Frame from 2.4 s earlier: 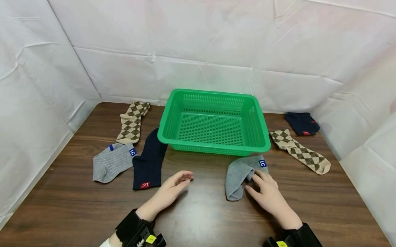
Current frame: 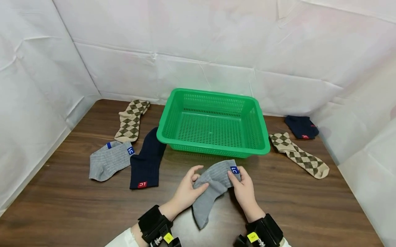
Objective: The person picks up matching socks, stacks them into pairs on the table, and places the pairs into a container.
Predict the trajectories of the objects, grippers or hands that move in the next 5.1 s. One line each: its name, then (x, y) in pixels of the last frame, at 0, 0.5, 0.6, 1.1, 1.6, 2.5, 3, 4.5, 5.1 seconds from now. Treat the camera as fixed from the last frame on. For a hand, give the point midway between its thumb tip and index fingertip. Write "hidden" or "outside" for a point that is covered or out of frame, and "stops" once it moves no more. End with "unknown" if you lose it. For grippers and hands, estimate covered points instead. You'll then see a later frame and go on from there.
gray sock with blue logo: (212, 184) (223, 184) (225, 183) (224, 175) (222, 176) (221, 175) (217, 170) stops
left hand: (206, 176) (205, 178) (202, 175) (190, 165) (183, 163) (199, 176) (196, 175) (185, 172) (138, 146)
right hand: (229, 174) (246, 169) (249, 168) (255, 171) (254, 172) (243, 175) (237, 180) (251, 173) (249, 174)

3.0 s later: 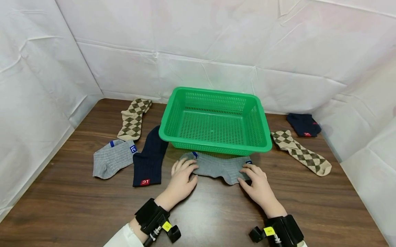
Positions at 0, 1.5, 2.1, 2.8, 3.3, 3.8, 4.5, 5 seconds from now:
gray sock with blue logo: (113, 158) (113, 158) (113, 158) (120, 161) (110, 170) (108, 184) (120, 218) (163, 231)
left hand: (198, 173) (187, 170) (140, 144) (117, 161) (104, 171) (103, 191) (117, 223) (163, 243)
right hand: (238, 177) (253, 171) (251, 172) stops

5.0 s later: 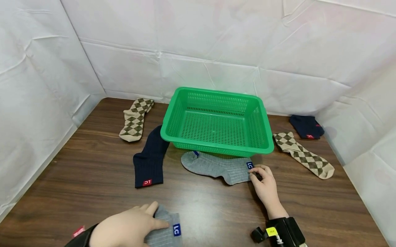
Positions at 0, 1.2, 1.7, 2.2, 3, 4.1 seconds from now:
gray sock with blue logo: (163, 232) (210, 218) (207, 215) (208, 217) (212, 203) (219, 198)
left hand: (163, 243) (207, 204) (191, 201) (192, 203) (196, 196) (183, 181)
right hand: (251, 174) (248, 173) (218, 206) (220, 208) (233, 182) (252, 184)

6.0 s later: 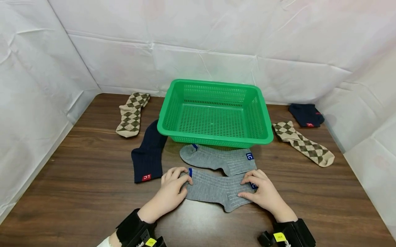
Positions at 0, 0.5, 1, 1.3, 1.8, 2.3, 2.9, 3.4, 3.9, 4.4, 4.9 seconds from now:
gray sock with blue logo: (218, 190) (219, 190) (219, 190) (219, 190) (221, 185) (218, 167) (219, 159) (219, 156) (218, 161) stops
left hand: (187, 188) (184, 183) (180, 177) (180, 186) (185, 175) (179, 158) (179, 150) stops
right hand: (240, 193) (251, 182) (251, 187) (250, 193) (251, 185) (252, 169) (252, 159) stops

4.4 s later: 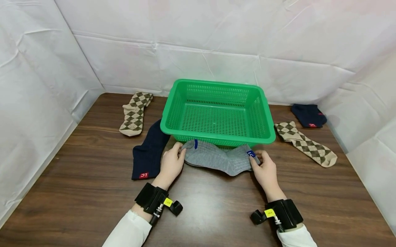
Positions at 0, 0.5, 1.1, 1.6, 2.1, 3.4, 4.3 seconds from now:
gray sock with blue logo: (221, 158) (221, 159) (219, 160) (219, 161) (219, 168) (218, 163) (218, 163)
left hand: (184, 150) (183, 150) (181, 150) (201, 166) (196, 165) (181, 148) (185, 153)
right hand: (253, 156) (253, 157) (253, 155) (229, 177) (232, 175) (250, 157) (240, 161)

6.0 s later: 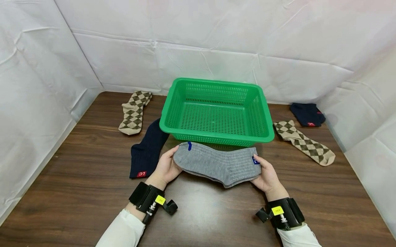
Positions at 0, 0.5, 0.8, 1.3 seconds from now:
gray sock with blue logo: (218, 165) (220, 163) (222, 166) (224, 151)
left hand: (181, 145) (182, 146) (190, 151) (186, 143)

